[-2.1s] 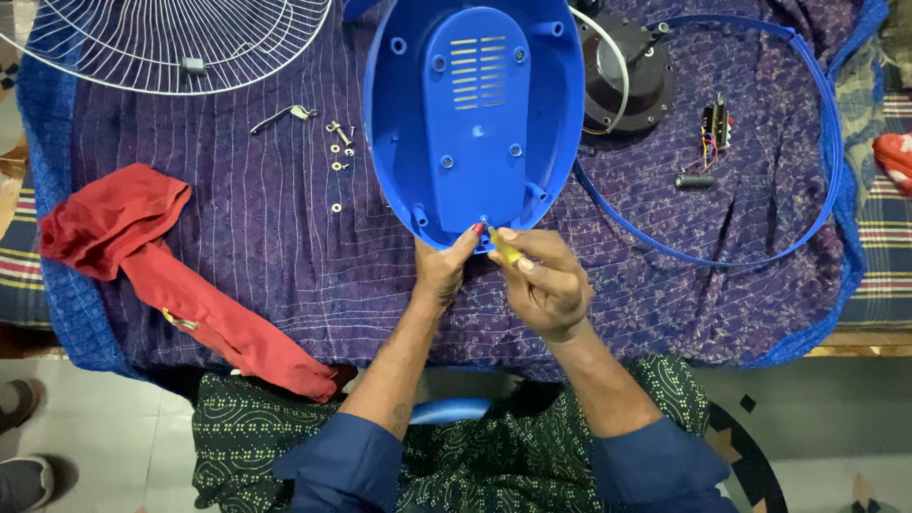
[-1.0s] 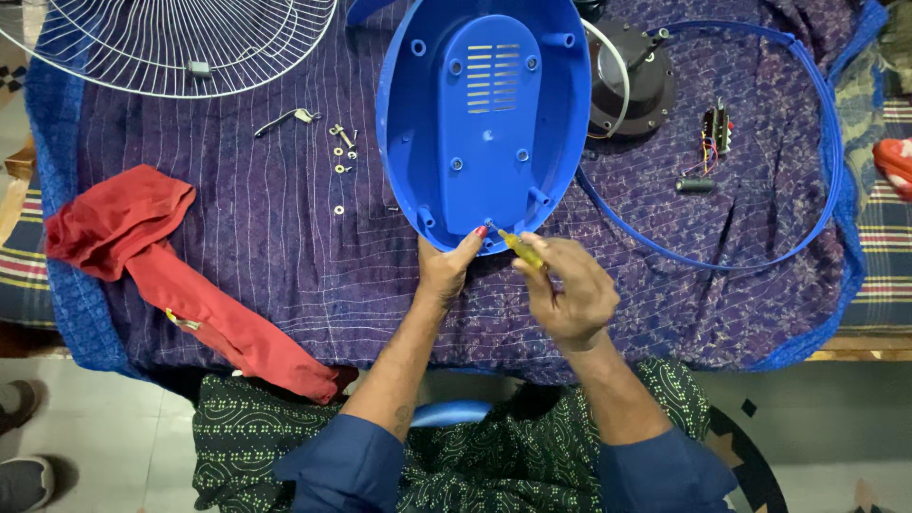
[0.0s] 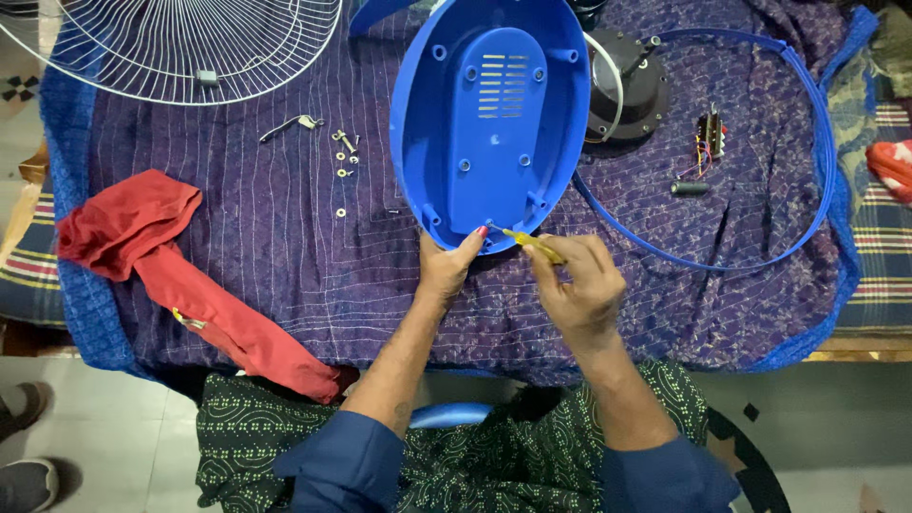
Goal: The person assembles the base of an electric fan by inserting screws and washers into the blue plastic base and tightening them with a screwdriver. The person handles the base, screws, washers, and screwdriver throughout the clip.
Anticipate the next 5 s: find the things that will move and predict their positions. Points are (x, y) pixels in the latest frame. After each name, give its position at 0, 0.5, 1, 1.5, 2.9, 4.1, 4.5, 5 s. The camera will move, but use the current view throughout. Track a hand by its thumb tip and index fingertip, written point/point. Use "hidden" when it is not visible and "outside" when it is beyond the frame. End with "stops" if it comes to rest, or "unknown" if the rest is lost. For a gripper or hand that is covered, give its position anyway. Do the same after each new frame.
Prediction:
blue plastic fan base: (490, 124) (501, 127) (509, 128) (506, 129) (521, 123) (521, 123) (521, 123) (492, 133)
yellow-handled screwdriver: (530, 242) (517, 244) (520, 243) (515, 240) (551, 216) (534, 252) (570, 222) (559, 197)
small silver screw: (393, 212) (393, 212) (393, 212) (393, 212) (393, 212) hidden (521, 218) (516, 186)
left hand: (482, 229)/(473, 208) (483, 231)/(478, 218) (489, 228)/(482, 216) (487, 228)/(478, 215) (368, 206)/(368, 197) (499, 264)/(507, 252) (467, 219)/(454, 194) (432, 195)/(421, 159)
right hand: (528, 246)/(546, 239) (523, 259)/(524, 237) (524, 249)/(531, 250) (510, 252)/(516, 240) (550, 223)/(550, 209) (500, 265)/(499, 260) (538, 218)/(535, 217) (530, 190)/(530, 185)

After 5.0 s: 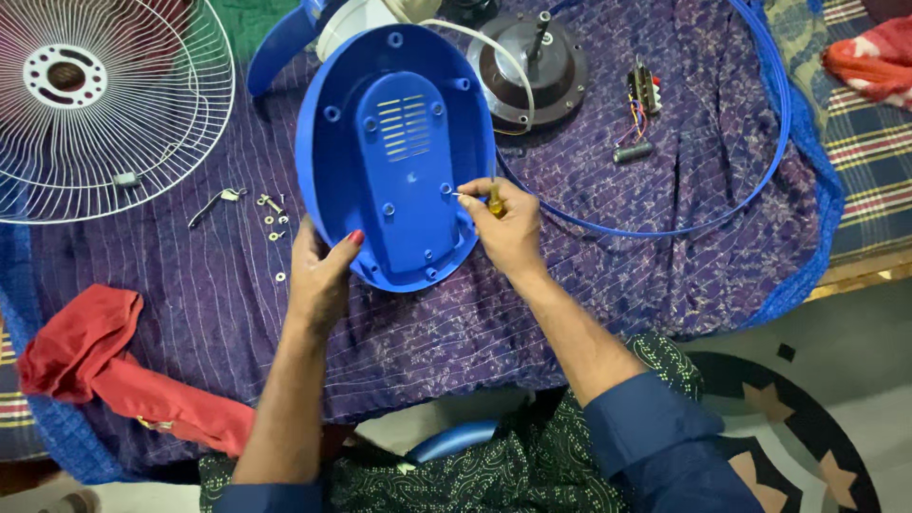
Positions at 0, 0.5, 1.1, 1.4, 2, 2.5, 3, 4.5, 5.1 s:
yellow-handled screwdriver: (494, 197) (482, 202) (479, 201) (478, 210) (475, 215) (469, 212) (456, 204) (467, 218) (468, 209)
left hand: (357, 235)/(343, 199) (375, 273)/(357, 236) (381, 280)/(365, 256) (383, 279)/(367, 251) (386, 278)/(370, 251) (387, 279)/(369, 250) (391, 279)/(375, 250) stops

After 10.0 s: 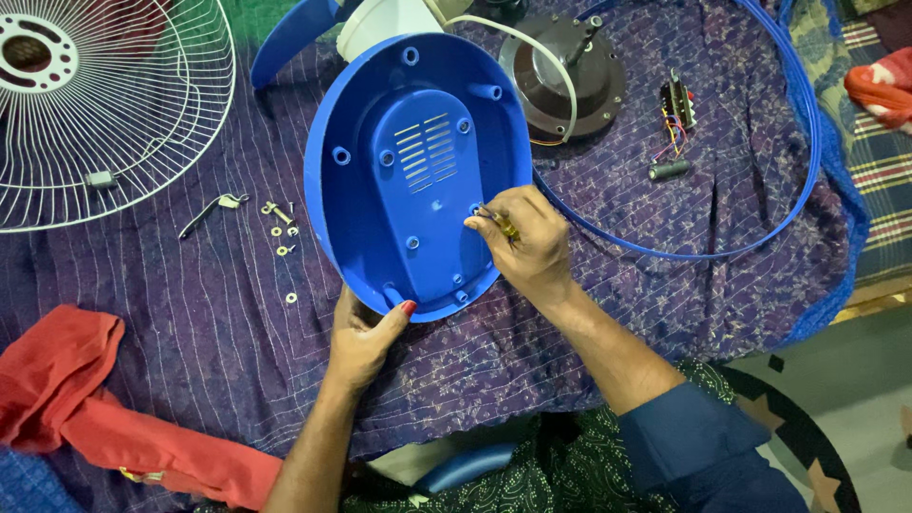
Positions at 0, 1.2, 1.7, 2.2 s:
yellow-handled screwdriver: (503, 225) (536, 236) (528, 244) (527, 245)
right hand: (467, 219)/(488, 215) (525, 248)/(542, 220) (532, 253)/(539, 243) (535, 255)/(536, 252)

